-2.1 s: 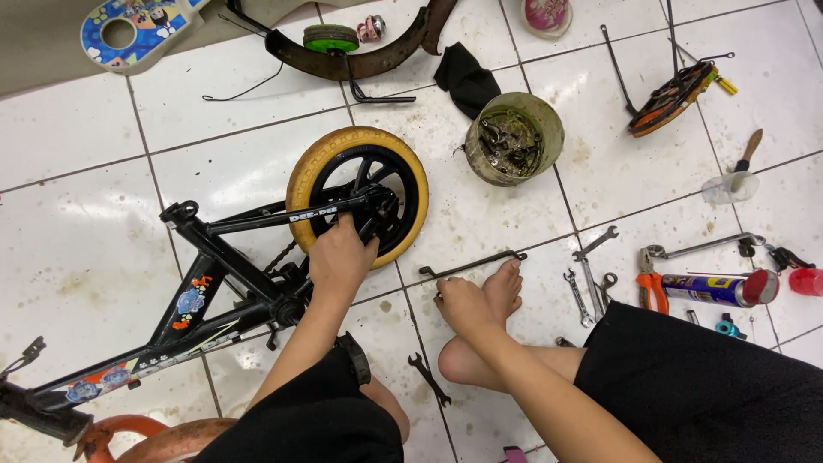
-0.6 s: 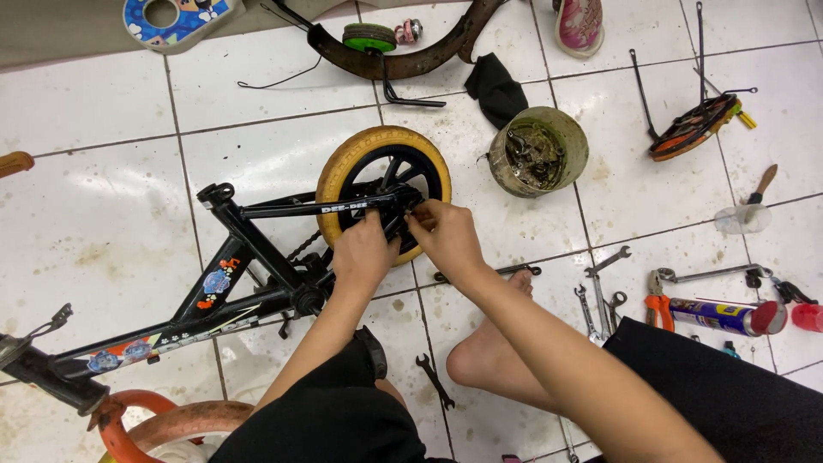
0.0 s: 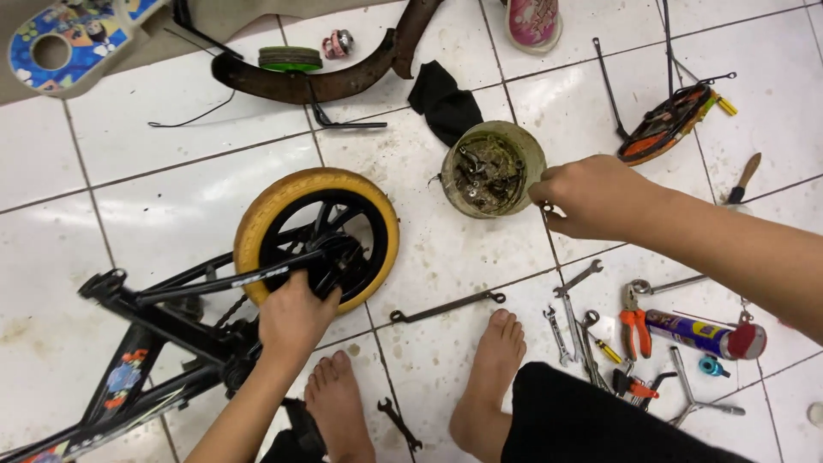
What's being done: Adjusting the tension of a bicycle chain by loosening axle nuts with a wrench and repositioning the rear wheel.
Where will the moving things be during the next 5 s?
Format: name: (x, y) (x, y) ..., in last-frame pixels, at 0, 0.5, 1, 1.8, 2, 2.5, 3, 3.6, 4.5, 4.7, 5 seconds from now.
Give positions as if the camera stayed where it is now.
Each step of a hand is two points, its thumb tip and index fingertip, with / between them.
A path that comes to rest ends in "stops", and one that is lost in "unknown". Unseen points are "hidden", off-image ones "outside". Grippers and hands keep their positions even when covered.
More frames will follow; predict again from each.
shiny metal clamp lever: (469, 161) (469, 161) (469, 161) (479, 177) (508, 163) hidden hidden hidden hidden hidden hidden
black child's bicycle with yellow tire: (186, 337) (199, 336) (219, 333) (216, 334) (214, 349) (203, 348) (191, 348) (179, 342) (211, 337) (212, 337) (220, 336)
left hand: (341, 293)/(306, 294) (323, 317)/(293, 310) (313, 328)/(285, 312) (316, 322)/(284, 303) (318, 327)/(287, 312) (320, 325)/(285, 310) (317, 323)/(287, 314) (316, 319)/(285, 312) (320, 326)/(291, 309) stops
right hand: (555, 218)/(549, 206) (523, 202)/(513, 189) (517, 195)/(506, 184) (490, 182)/(492, 173) (516, 171)/(514, 162) (527, 140)/(516, 135) (529, 157)/(513, 156) (500, 207)/(498, 192) (526, 177)/(516, 177) (509, 192)/(504, 183) (506, 186)/(502, 179)

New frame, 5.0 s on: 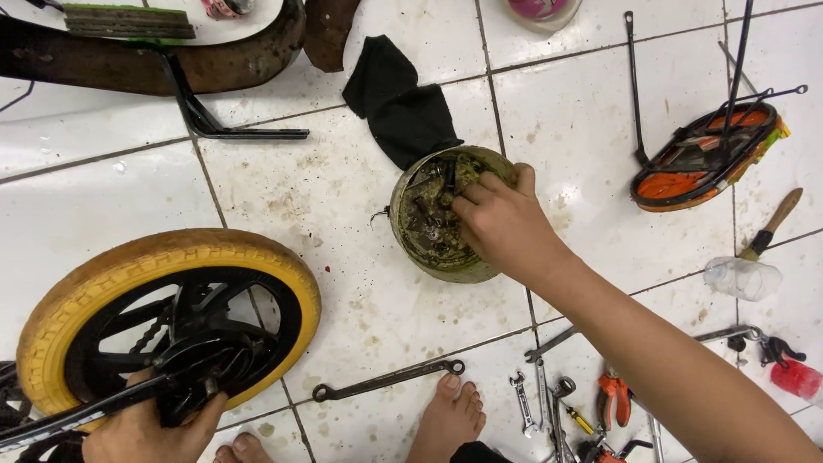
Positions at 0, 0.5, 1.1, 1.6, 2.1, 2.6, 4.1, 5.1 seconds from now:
dirty green plastic tub: (455, 213) (455, 213) (455, 213) (455, 213) (460, 221) (460, 221) (443, 279) (435, 264)
black child's bicycle with yellow tire: (39, 435) (41, 430) (42, 434) (42, 434) (51, 435) (55, 428) (63, 436) (71, 437)
left hand: (205, 397)/(159, 369) (202, 398)/(163, 371) (199, 403)/(164, 375) (201, 399)/(163, 378) (196, 408)/(155, 373) (199, 409)/(159, 374) (197, 409)/(157, 379) (196, 411)/(153, 392)
right hand: (467, 224)/(463, 212) (452, 251)/(444, 247) (465, 242)/(457, 229) (447, 265)/(439, 256) (519, 215)/(502, 191) (523, 220)/(510, 210) (513, 258)/(498, 244) (495, 243)/(490, 231)

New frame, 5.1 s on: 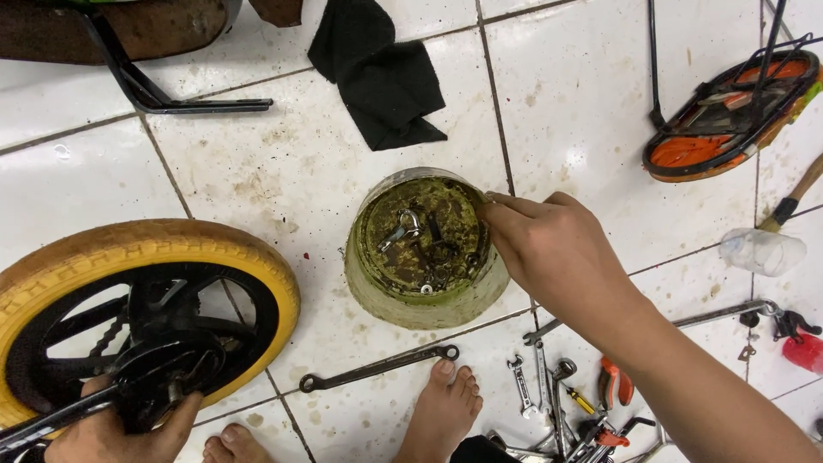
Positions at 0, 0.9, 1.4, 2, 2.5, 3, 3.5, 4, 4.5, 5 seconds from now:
small metal axle nut: (426, 289) (433, 259) (435, 248) outside outside outside outside outside outside outside
black child's bicycle with yellow tire: (39, 427) (34, 428) (14, 429) outside outside outside outside outside outside outside
left hand: (176, 397)/(128, 379) (176, 390)/(123, 373) (180, 388)/(125, 374) (149, 373)/(89, 380) (149, 380)/(112, 360) (168, 400)/(139, 370) (171, 387)/(136, 356) (178, 355)/(146, 338) (177, 362)/(145, 343) (160, 388)/(128, 356)
right hand: (496, 227)/(491, 213) (466, 265)/(466, 274) (466, 257)/(463, 255) (429, 371)/(422, 349) outside (157, 443)/(138, 434) (158, 421)/(145, 412) (155, 393)/(173, 395) (162, 377)/(182, 377) (132, 428)/(158, 395)

